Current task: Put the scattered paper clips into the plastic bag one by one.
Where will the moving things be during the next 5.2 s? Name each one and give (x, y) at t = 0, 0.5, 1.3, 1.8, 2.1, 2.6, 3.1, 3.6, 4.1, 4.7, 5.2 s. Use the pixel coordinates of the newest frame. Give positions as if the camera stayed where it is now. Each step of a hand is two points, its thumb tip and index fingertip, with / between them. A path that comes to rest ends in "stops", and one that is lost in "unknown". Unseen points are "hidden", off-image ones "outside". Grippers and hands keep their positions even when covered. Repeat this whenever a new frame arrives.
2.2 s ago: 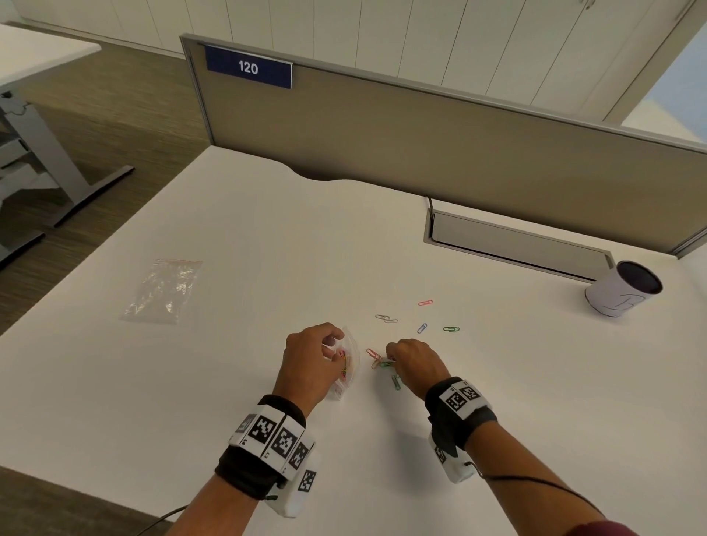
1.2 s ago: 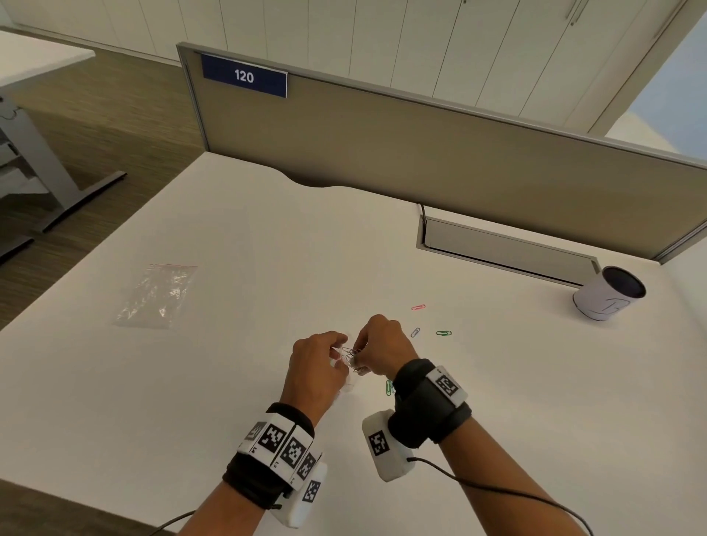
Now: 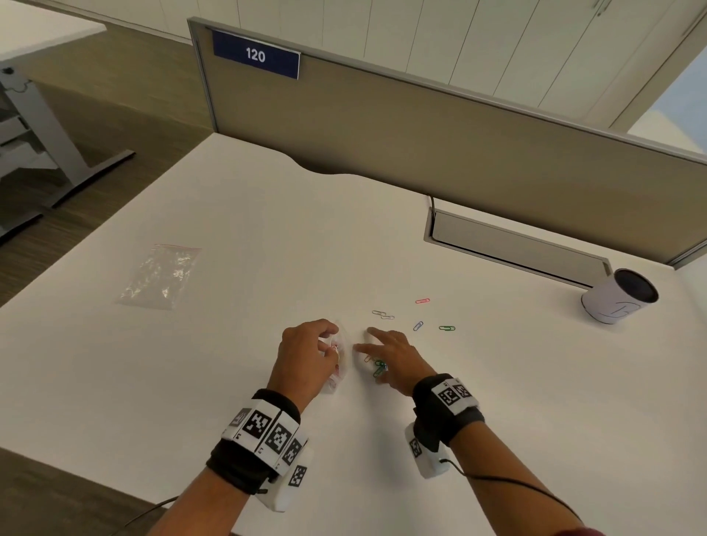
clear zip bag holding paper clips: (336, 362) (337, 360) (346, 365) (346, 358) (349, 355) (348, 356) (351, 355) (358, 353) (362, 352) stops
green paper clip: (446, 328) (446, 328) (446, 328) (446, 328) (431, 328) (411, 328) hidden hidden hidden hidden hidden
bunch of coloured paper clips: (379, 367) (371, 359) (354, 342) hidden hidden hidden hidden hidden hidden hidden hidden
left hand: (331, 348)/(339, 331) (334, 348)/(339, 330) (344, 352)/(345, 328) (341, 349)/(341, 324) (343, 348)/(344, 324) (341, 349)/(342, 325) (342, 351)/(345, 328) (350, 352)/(351, 327) (356, 350)/(357, 326) stops
right hand: (381, 378)/(360, 347) (380, 359)/(379, 363) (357, 339)/(355, 336) (386, 322)/(371, 318) (443, 333)/(444, 324) (414, 320)/(410, 300) (374, 339)/(370, 316) (378, 358)/(392, 321) (390, 348)/(386, 349) (401, 346)/(397, 342) (370, 342)/(368, 336)

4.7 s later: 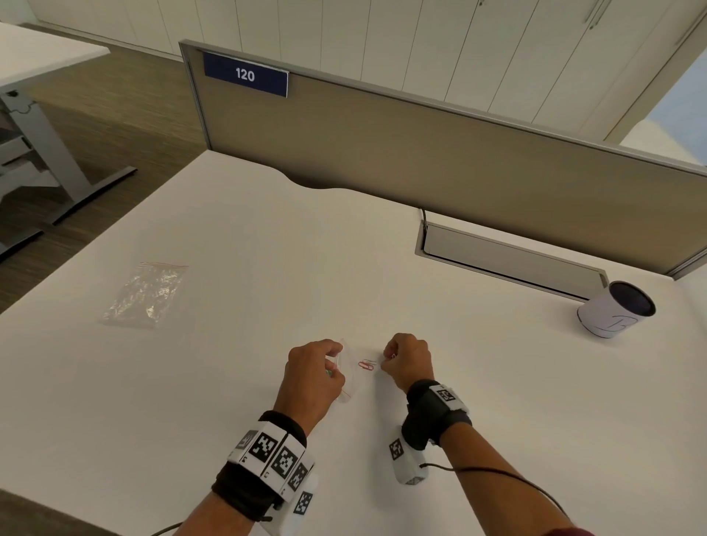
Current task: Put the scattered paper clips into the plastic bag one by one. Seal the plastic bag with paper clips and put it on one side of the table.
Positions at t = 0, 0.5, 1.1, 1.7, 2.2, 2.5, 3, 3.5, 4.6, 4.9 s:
clear zip bag holding paper clips: (346, 374) (347, 377) (343, 372) (333, 372) (333, 373) (338, 377) (331, 380) (332, 369) (352, 351) (357, 351)
red paper clip: (365, 366) (365, 366) (365, 366) (362, 364) (364, 359) (338, 357) hidden hidden hidden hidden
left hand: (338, 370)/(340, 345) (344, 370)/(342, 340) (337, 368)/(336, 341) (327, 371)/(328, 343) (327, 372)/(329, 344) (333, 370)/(329, 341) (329, 365)/(320, 336) (322, 353)/(316, 324) (357, 325)/(355, 326) (358, 327)/(355, 325)
right hand: (390, 364)/(385, 360) (353, 362)/(350, 356) (395, 346)/(391, 340) (367, 367)/(370, 363) (371, 362)/(373, 363) (343, 360)/(347, 357) (332, 364)/(332, 360) (345, 360)/(341, 360) (380, 330)/(380, 332) (375, 323)/(376, 331)

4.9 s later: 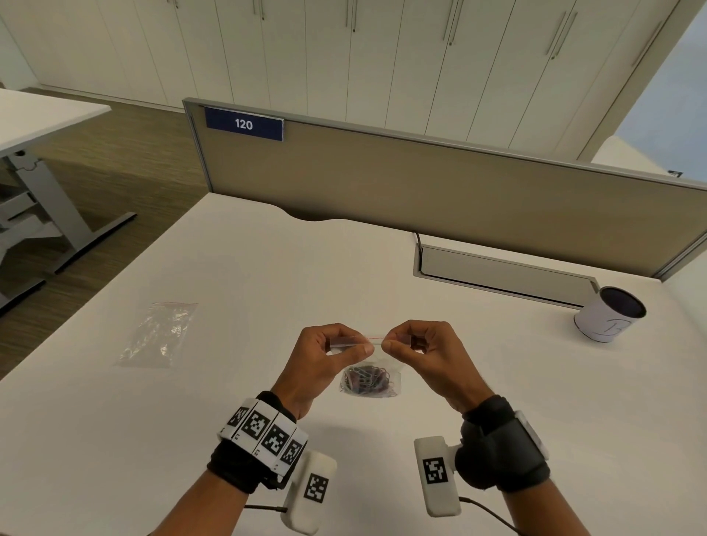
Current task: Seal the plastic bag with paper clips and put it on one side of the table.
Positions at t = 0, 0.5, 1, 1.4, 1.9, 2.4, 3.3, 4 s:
clear zip bag holding paper clips: (370, 370) (366, 375) (367, 368) (360, 361) (347, 354) (349, 338) (379, 261) (381, 258)
left hand: (369, 348)/(366, 346) (371, 351)/(370, 348) (357, 347)/(353, 345) (352, 344)/(349, 340) (337, 325)/(338, 326) (344, 317)/(346, 316) (368, 246)/(368, 247) (372, 274)/(372, 266)
right hand: (385, 342)/(386, 349) (380, 345)/(381, 349) (385, 344)/(386, 344) (393, 339)/(398, 342) (372, 335)/(378, 332) (371, 318)/(374, 318) (400, 250)/(396, 250) (379, 273)/(383, 264)

